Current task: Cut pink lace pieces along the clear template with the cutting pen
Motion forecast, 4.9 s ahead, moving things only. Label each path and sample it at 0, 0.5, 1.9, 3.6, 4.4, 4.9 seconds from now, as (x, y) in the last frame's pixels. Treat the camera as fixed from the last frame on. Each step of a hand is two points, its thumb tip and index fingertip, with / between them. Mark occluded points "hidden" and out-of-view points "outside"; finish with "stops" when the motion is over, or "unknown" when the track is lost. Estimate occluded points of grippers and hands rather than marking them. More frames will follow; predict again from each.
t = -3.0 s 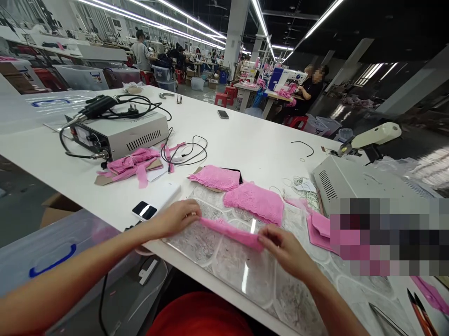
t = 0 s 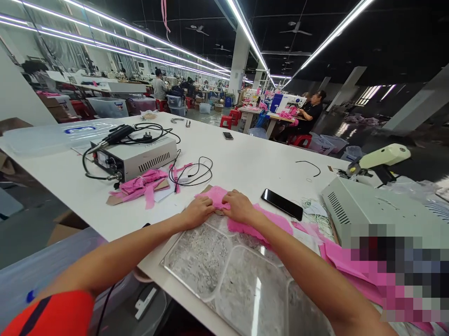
pink lace piece: hidden hidden (259, 219) (224, 272) stops
pink lace piece: hidden hidden hidden hidden (257, 220) (248, 220)
left hand: (214, 211)/(211, 213) (217, 219)/(219, 213) (243, 223)/(242, 224) unknown
right hand: (224, 208)/(223, 205) (214, 208)/(216, 204) (276, 237)/(273, 239) (253, 295)/(247, 293) (262, 235)/(263, 233) (252, 228)/(252, 222)

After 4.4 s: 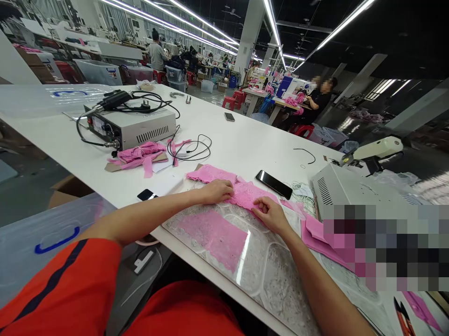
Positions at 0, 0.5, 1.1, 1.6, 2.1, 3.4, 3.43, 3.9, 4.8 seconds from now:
pink lace piece: (249, 194) (241, 193) (259, 194) (309, 234) (305, 280) (300, 277) stops
left hand: (233, 199)/(232, 197) (238, 190)/(238, 189) (253, 203)/(245, 198) (277, 226)/(278, 226) (278, 262)/(279, 262) unknown
right hand: (252, 206)/(253, 205) (244, 199)/(245, 195) (267, 183)/(266, 183) (334, 241)/(332, 248) (346, 305)/(346, 296) (347, 247)/(336, 239) (347, 246)/(335, 238) (336, 242)/(328, 235) (330, 234)/(323, 228)

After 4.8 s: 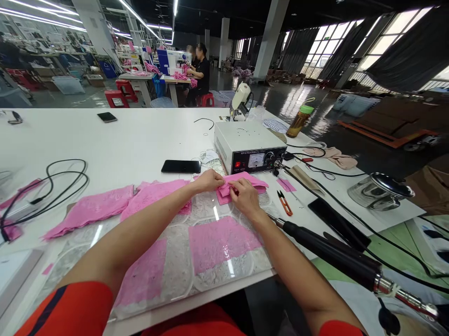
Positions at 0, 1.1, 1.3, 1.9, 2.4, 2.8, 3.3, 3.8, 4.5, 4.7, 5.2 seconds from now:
plain pink mesh piece: (240, 184) (234, 183) (224, 205) (225, 238) (222, 235) (223, 234) (224, 239) (222, 239) (222, 240) (223, 239) (225, 249)
plain pink mesh piece: (240, 183) (234, 182) (224, 204) (225, 237) stops
left hand: (228, 182)/(226, 179) (219, 180)/(218, 183) (209, 215)/(214, 218) (206, 262)/(208, 268) (249, 258)/(245, 249) (252, 243)/(252, 249) (246, 239)/(245, 248) (253, 243)/(252, 245) (250, 237)/(251, 246) (253, 240)/(253, 244) (243, 224)/(241, 228)
right hand: (232, 188)/(228, 185) (239, 184)/(238, 185) (239, 214)/(236, 213) (258, 244)/(256, 243) (263, 248)/(260, 248) (266, 247)/(262, 246) (270, 245)/(264, 242) (271, 244)/(266, 241) (268, 245)/(262, 243) (267, 241)/(262, 241) (262, 242)/(258, 240)

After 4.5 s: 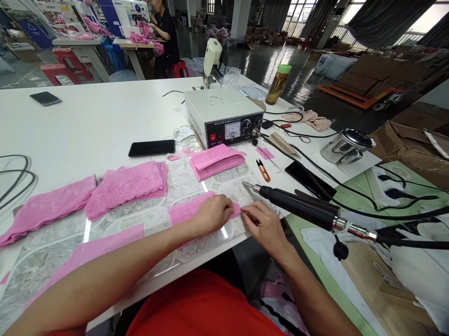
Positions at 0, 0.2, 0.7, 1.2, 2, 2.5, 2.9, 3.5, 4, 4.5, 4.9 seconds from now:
plain pink mesh piece: (201, 216) (201, 215) (205, 223) (201, 222) (187, 230) (187, 230) (186, 220) (200, 217) stops
plain pink mesh piece: (201, 214) (201, 213) (200, 213) (134, 244) (117, 254) (106, 270) (101, 263) stops
left hand: (229, 209)/(230, 216) (231, 210)/(232, 214) (219, 197)/(217, 201) (82, 242)/(72, 249) (52, 279)/(54, 285) (33, 311)/(39, 310) (74, 309)/(74, 280) (184, 237)/(195, 219) (179, 229)/(194, 213) (180, 227)/(200, 217) (220, 224)/(233, 212)
right hand: (245, 213)/(240, 211) (243, 208)/(239, 210) (240, 210)/(236, 210) (227, 218)/(225, 212) (150, 256)/(150, 260) (136, 279)/(137, 288) (173, 249)/(168, 252) (238, 213)/(231, 209) (245, 214)/(238, 208) (244, 214)/(239, 211) (255, 213)/(253, 211)

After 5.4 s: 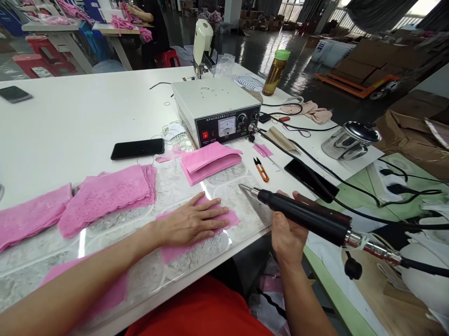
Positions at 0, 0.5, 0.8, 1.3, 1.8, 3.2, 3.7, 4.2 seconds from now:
black cutting pen: (311, 217) (326, 216) (341, 234) (342, 233) (339, 232) (277, 243) (243, 261) (225, 265)
left hand: (215, 234)/(230, 224) (215, 235)/(230, 225) (215, 235)/(230, 226) (216, 236)/(231, 226) (216, 236)/(231, 226) (147, 259)/(176, 251) (152, 260)/(180, 255) (154, 260)/(180, 254)
right hand: (272, 211)/(295, 196) (305, 202)/(304, 191) (316, 222)/(311, 208) (312, 223)/(305, 212) (308, 223)/(301, 212) (280, 246)/(269, 230) (226, 265)/(216, 246) (206, 267)/(199, 249)

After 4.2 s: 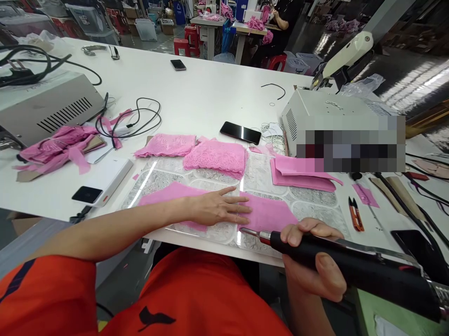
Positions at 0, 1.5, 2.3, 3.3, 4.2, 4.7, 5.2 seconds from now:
black cutting pen: (358, 266) (312, 259) (292, 253) (283, 250) (181, 213) (141, 209) (137, 207)
left hand: (227, 215)/(248, 226) (187, 222)/(203, 223) (186, 235)/(202, 219) (185, 238)/(202, 220) (130, 211)/(154, 206) (133, 210)/(153, 207) (136, 210)/(154, 206)
right hand: (317, 253)/(314, 235) (296, 257)/(290, 235) (269, 248)/(264, 229) (252, 241)/(251, 227) (165, 211)/(170, 193) (128, 208)/(130, 192) (125, 208)/(127, 194)

